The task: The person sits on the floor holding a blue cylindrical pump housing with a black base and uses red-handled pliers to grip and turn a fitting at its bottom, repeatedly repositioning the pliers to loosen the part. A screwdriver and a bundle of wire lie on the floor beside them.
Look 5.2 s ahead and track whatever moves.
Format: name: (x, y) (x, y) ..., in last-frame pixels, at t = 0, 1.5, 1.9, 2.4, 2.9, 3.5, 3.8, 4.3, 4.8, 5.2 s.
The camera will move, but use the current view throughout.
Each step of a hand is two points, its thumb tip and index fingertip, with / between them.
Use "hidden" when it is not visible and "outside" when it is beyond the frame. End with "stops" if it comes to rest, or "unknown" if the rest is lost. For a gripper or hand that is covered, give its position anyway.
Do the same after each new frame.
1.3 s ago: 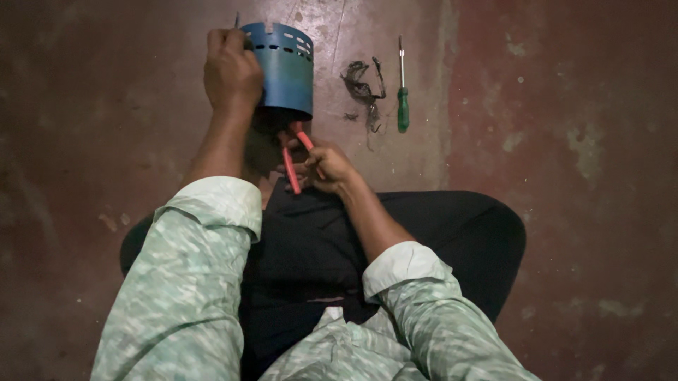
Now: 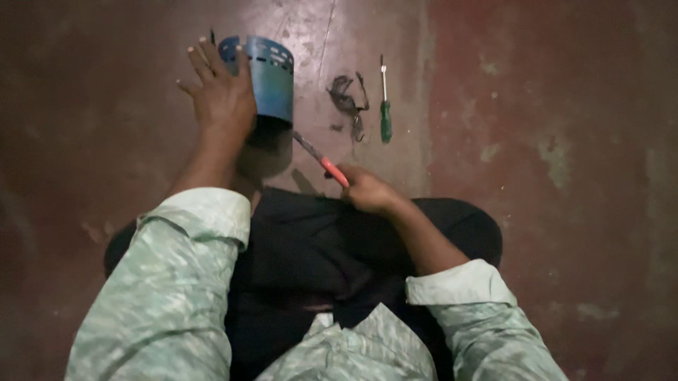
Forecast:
blue cylindrical pump housing: (260, 83) (267, 109) (266, 111) (265, 112) (269, 113) (271, 113) (272, 112) (294, 124) (309, 99) (301, 105)
red-handled pliers: (326, 164) (350, 128) (344, 129) (332, 144) (323, 161) (313, 159) (316, 156) (319, 174) (333, 147) (335, 147)
left hand: (240, 89)/(235, 48) (298, 120)/(261, 61) (297, 124)/(260, 62) (262, 119)/(268, 64) (266, 122)/(271, 110) (268, 127)/(281, 117) (276, 106)/(275, 92) (313, 80)/(298, 74) (311, 82)/(296, 80) (310, 62)/(291, 60)
right hand: (344, 193)/(327, 172) (372, 167)/(349, 139) (367, 169)/(343, 142) (364, 179)/(335, 150) (361, 188)/(319, 168) (357, 175)/(306, 156) (343, 170)/(308, 163) (333, 222)/(330, 178) (335, 192)/(328, 135) (349, 188)/(337, 147)

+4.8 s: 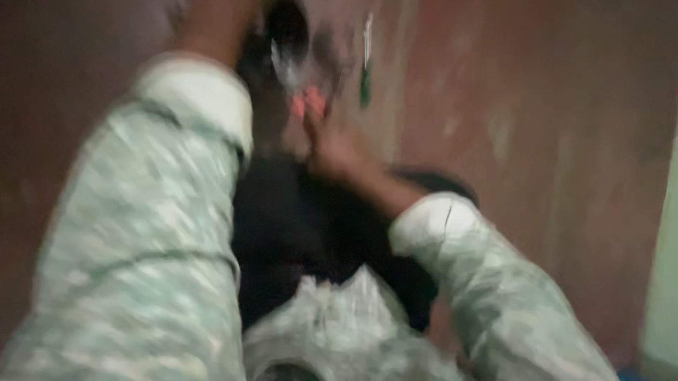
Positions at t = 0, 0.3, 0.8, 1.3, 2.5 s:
blue cylindrical pump housing: (275, 44) (267, 50) (259, 51) (260, 48) (245, 57)
left hand: (280, 25)/(260, 18) outside outside/(243, 4) outside/(244, 3) (249, 15)/(227, 18)
right hand: (307, 152)/(303, 90) (322, 149)/(310, 104) (320, 119)/(322, 109) (324, 110)/(345, 29) (293, 124)/(311, 102)

